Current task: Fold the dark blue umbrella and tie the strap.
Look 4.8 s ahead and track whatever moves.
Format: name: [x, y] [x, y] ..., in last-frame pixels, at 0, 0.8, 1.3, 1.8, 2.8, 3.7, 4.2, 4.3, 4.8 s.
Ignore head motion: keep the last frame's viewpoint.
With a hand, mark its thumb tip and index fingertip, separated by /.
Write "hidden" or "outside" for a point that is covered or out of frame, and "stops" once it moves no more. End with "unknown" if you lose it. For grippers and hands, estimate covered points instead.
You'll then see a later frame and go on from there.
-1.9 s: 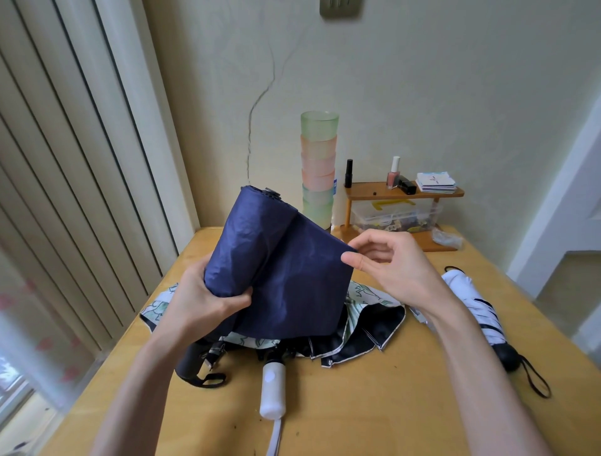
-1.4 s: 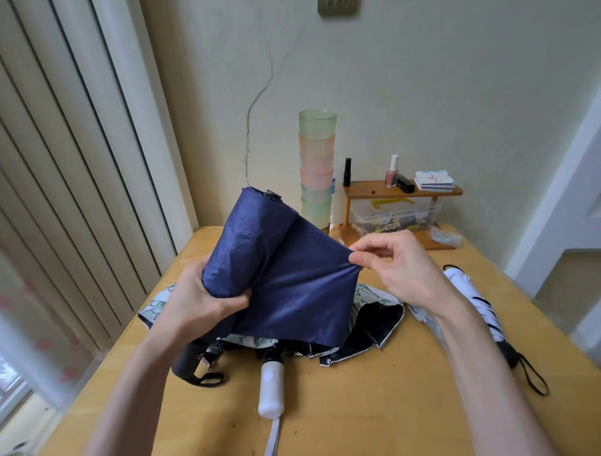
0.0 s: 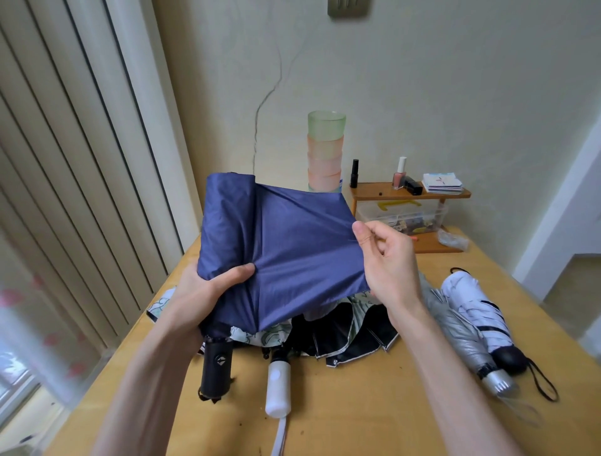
dark blue folding umbrella: [246, 261] [257, 261] [258, 261] [283, 275] [289, 266] [338, 238] [350, 233] [349, 233] [347, 240]
left hand: [264, 268]/[244, 257] [267, 272]/[248, 271] [273, 270]/[252, 259] [252, 246]/[289, 259] [301, 285]/[286, 261] [301, 283]/[278, 287] [293, 286]/[280, 257] [309, 294]/[288, 240] [310, 282]/[271, 214]
right hand: [358, 218]/[349, 238] [347, 221]/[360, 255] [351, 221]/[343, 235] [318, 199]/[318, 218] [273, 193]/[285, 199] [345, 145]/[365, 170] [367, 136]/[388, 165] [364, 138]/[386, 165] [353, 149]/[374, 174]

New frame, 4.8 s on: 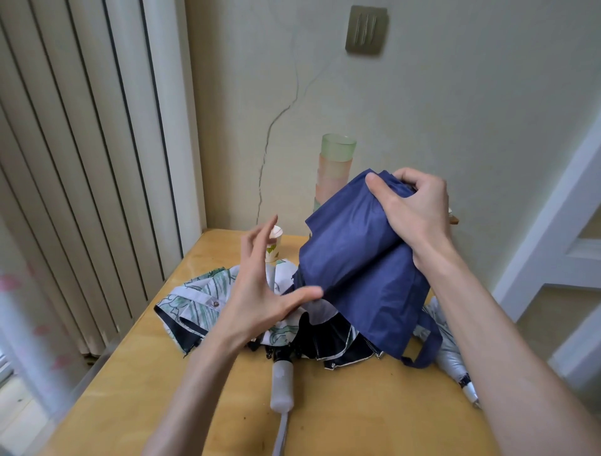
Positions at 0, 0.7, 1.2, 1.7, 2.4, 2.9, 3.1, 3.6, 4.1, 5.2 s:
dark blue folding umbrella: [357, 254] [320, 275] [310, 284] [308, 285] [274, 264] [277, 264] [280, 269] [281, 271] [280, 273] [277, 250]
left hand: [324, 288]/[292, 224] [322, 294]/[303, 249] [317, 299]/[300, 279] [315, 314]/[299, 303] [285, 278]/[266, 281] [293, 285]/[265, 284] [293, 293]/[268, 285] [290, 296]/[267, 287] [293, 297]/[269, 291] [292, 251]/[277, 253]
right hand: [369, 175]/[385, 198] [295, 221]/[294, 203] [293, 214]/[312, 224] [288, 227]/[299, 229] [344, 256]/[341, 257] [354, 234]/[345, 234] [343, 240]/[348, 231] [341, 242]/[347, 242] [346, 238]/[348, 239] [298, 303]/[301, 287]

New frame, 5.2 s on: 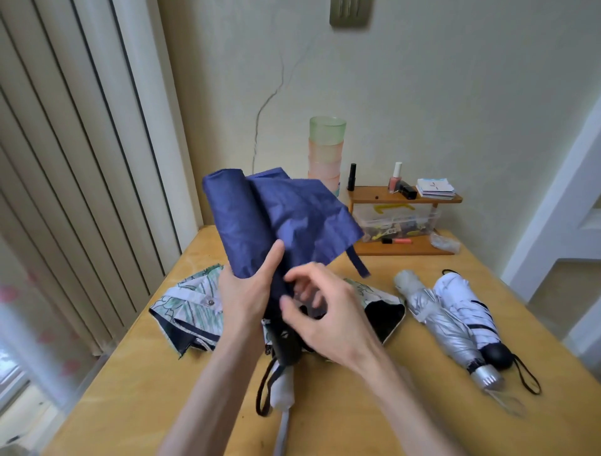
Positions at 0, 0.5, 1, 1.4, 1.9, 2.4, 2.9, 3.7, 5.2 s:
dark blue folding umbrella: [263, 243] [263, 251] [261, 259] [256, 260] [247, 266] [245, 268] [249, 263] [248, 265] [250, 259]
left hand: [280, 242]/[265, 245] [264, 236]/[269, 233] [258, 236]/[258, 233] [243, 231]/[241, 228] [239, 234]/[243, 234] [246, 237]/[238, 241] [262, 243]/[254, 242] [257, 237]/[255, 242] [269, 239]/[265, 244]
right hand: [288, 296]/[290, 279] [309, 294]/[310, 259] [313, 292]/[309, 297] [311, 297]/[306, 302] [305, 301]/[298, 308] [299, 304]/[297, 297] [311, 292]/[299, 295] [302, 300]/[299, 295] [297, 307]/[296, 297]

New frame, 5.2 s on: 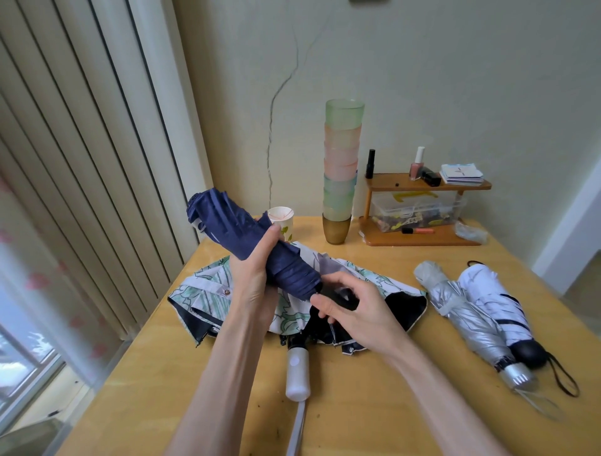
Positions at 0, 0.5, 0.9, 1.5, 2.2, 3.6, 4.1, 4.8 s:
dark blue folding umbrella: [265, 249] [310, 259] [312, 259] [306, 259] [311, 257] [333, 261] [347, 255] [355, 257]
left hand: [284, 229]/[280, 234] [348, 270]/[332, 244] [342, 276]/[343, 254] [333, 265]/[325, 250] [333, 269]/[332, 250] [311, 225]/[288, 211] [331, 236]/[320, 236] [339, 238]/[336, 231]
right hand: [313, 298]/[312, 288] [334, 249]/[332, 245] [348, 245]/[343, 256] [331, 251]/[333, 259] [328, 252]/[335, 262] [312, 260]/[330, 243] [315, 270]/[345, 232] [334, 266]/[359, 250]

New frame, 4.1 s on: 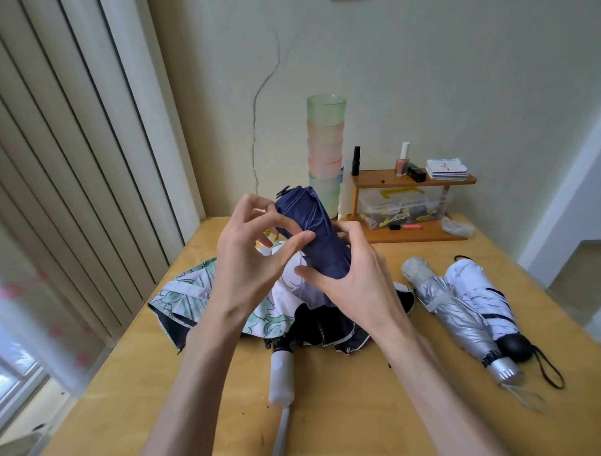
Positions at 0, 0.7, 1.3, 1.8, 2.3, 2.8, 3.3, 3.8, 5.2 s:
dark blue folding umbrella: [329, 254] [337, 256] [339, 258] [341, 262] stops
left hand: [311, 235]/[301, 235] [320, 237]/[317, 230] [312, 239]/[305, 236] [307, 233]/[299, 231] [305, 236]/[298, 230] [304, 234]/[299, 243] [301, 232]/[299, 240] [311, 246]/[299, 231] [311, 245]/[308, 244]
right hand: [297, 270]/[328, 230] [317, 265]/[342, 249] [320, 272]/[340, 240] [313, 275]/[328, 219] [315, 275]/[329, 219] [315, 275]/[329, 219] [321, 271]/[333, 218] [316, 271]/[327, 220] [318, 276]/[324, 223]

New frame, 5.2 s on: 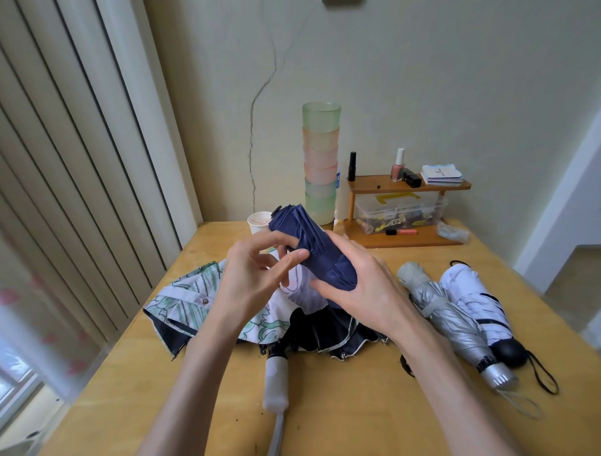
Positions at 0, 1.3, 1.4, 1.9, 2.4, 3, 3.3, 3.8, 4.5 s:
dark blue folding umbrella: [335, 268] [334, 270] [337, 272] [340, 281] [344, 283] [337, 263] [338, 262] [330, 264] [333, 269]
left hand: [305, 251]/[302, 250] [293, 247]/[281, 255] [283, 239]/[273, 246] [276, 234]/[271, 240] [268, 225]/[265, 232] [290, 234]/[277, 222] [284, 231]/[279, 231] [293, 233]/[283, 218] [291, 231]/[274, 218]
right hand: [313, 282]/[319, 228] [310, 281]/[315, 245] [314, 278]/[317, 248] [318, 280]/[316, 268] [329, 280]/[325, 277] [325, 279]/[326, 233] [332, 273]/[331, 228] [321, 278]/[324, 231] [314, 281]/[326, 249]

